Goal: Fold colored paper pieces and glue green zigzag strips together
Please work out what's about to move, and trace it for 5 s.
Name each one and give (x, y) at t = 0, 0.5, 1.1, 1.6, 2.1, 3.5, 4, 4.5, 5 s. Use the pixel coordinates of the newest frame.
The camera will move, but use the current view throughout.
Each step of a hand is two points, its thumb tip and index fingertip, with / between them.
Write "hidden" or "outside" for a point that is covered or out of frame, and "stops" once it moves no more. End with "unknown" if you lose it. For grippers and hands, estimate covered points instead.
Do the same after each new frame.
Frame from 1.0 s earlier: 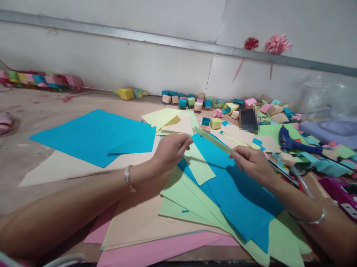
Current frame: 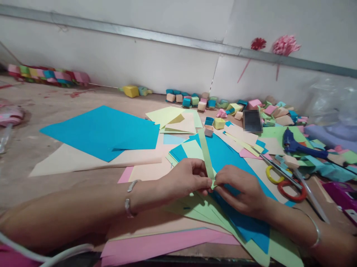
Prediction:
narrow green paper strip (zigzag piece): (206, 156) (214, 156) (211, 155) (212, 152) (216, 150) (236, 192) (235, 164) (232, 158) (218, 153)
left hand: (217, 186)/(210, 183) (216, 189)/(208, 182) (220, 184)/(209, 183) (220, 192)/(209, 185) (218, 187)/(211, 184) (210, 171)/(210, 173) stops
right hand: (219, 186)/(216, 189) (215, 189)/(216, 194) (216, 184)/(221, 191) (218, 183)/(222, 184) (214, 182)/(218, 181) (215, 173)/(215, 175) (212, 174)/(212, 173) stops

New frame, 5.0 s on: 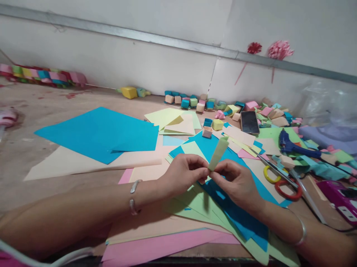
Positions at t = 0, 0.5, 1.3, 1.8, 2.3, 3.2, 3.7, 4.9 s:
narrow green paper strip (zigzag piece): (218, 154) (232, 177) (208, 204) (208, 215) (227, 183) (225, 162) (215, 162) (210, 165)
left hand: (211, 174)/(210, 174) (217, 178)/(213, 177) (214, 178)/(211, 174) (216, 183)/(209, 175) (214, 171)/(205, 167) (217, 178)/(209, 171) (213, 186)/(206, 174) (212, 179)/(210, 178)

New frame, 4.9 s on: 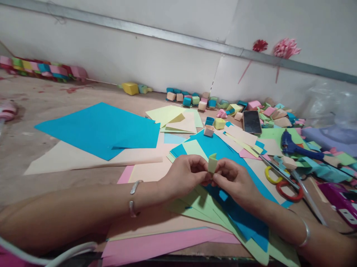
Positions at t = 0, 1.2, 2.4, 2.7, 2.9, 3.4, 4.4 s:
narrow green paper strip (zigzag piece): (212, 164) (207, 203) (215, 161) (214, 164) (212, 165) (214, 180) (208, 194)
left hand: (213, 179)/(212, 177) (214, 184)/(211, 176) (216, 176)/(208, 166) (215, 178)/(208, 169) (215, 180)/(209, 173) (213, 181)/(212, 177) (214, 184)/(210, 174)
right hand: (213, 176)/(215, 175) (213, 179)/(214, 179) (213, 171)/(217, 174) (212, 173)/(215, 175) (212, 176)/(215, 176) (217, 176)/(216, 179) (215, 179)/(216, 183)

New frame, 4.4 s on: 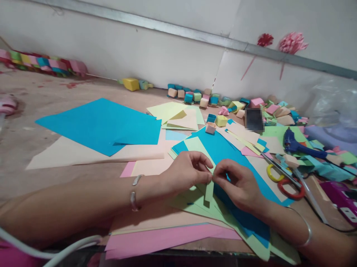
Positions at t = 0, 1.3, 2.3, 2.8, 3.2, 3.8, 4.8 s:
narrow green paper strip (zigzag piece): (209, 191) (213, 167) (217, 176) (214, 179) (213, 174) (213, 171) (217, 176)
left hand: (215, 180)/(212, 171) (216, 178)/(211, 166) (218, 179)/(216, 176) (217, 179)/(214, 175) (218, 183)/(213, 175) (215, 170)/(208, 168) (218, 185)/(214, 180)
right hand: (217, 175)/(218, 180) (213, 172)/(219, 175) (218, 175)/(219, 175) (219, 173)/(217, 177) (215, 178)/(216, 175) (215, 176)/(215, 181) (220, 177)/(224, 186)

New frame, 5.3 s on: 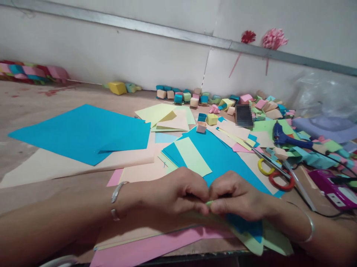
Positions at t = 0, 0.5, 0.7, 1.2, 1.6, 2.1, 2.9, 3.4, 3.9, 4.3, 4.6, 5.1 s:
narrow green paper strip (zigzag piece): (209, 204) (209, 197) (212, 153) (206, 144) stops
wide light green paper strip: (193, 157) (193, 157) (193, 157) (192, 159) (214, 148) (219, 154) (199, 178) (197, 181) (198, 182) (200, 182) stops
left hand: (212, 215)/(192, 214) (214, 201)/(195, 208) (197, 145)/(193, 164) (177, 136)/(176, 130) (182, 140)/(182, 137) (201, 159)/(199, 148) (183, 175)/(178, 176) (180, 174)/(181, 182) (177, 184)/(177, 188) (180, 187)/(194, 184) (181, 183)/(194, 181) (181, 188)/(194, 186)
right hand: (207, 209)/(223, 217) (210, 201)/(218, 205) (212, 157)/(219, 165) (202, 177)/(196, 171) (232, 148)/(232, 154) (245, 137)/(245, 142) (216, 175)/(220, 177) (217, 176)/(219, 184) (217, 185)/(222, 189) (219, 184)/(220, 187) (217, 177)/(221, 184) (220, 187)/(227, 192)

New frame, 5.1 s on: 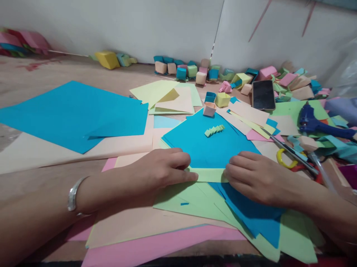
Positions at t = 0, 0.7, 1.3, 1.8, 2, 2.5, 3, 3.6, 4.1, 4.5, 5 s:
wide light green paper strip: (207, 175) (207, 175) (207, 176) (207, 176) (208, 176) (207, 176) (209, 175) (214, 176) (214, 176) (204, 175) (196, 175)
left hand: (183, 181)/(198, 180) (183, 185)/(199, 181) (187, 185)/(195, 182) (181, 179)/(186, 185) (185, 187)/(190, 183) (176, 190)/(172, 197) (201, 207)/(202, 180) (200, 207)/(198, 183) (200, 205)/(204, 178) (196, 200)/(179, 192) (191, 189)/(172, 196)
right hand: (229, 182)/(237, 187) (232, 177)/(237, 185) (239, 182)/(233, 187) (240, 182)/(232, 185) (241, 183)/(230, 185) (240, 181)/(232, 186) (225, 184)/(208, 170) (238, 180)/(230, 172) (240, 180)/(232, 174) (229, 182)/(214, 167) (224, 178)/(210, 167)

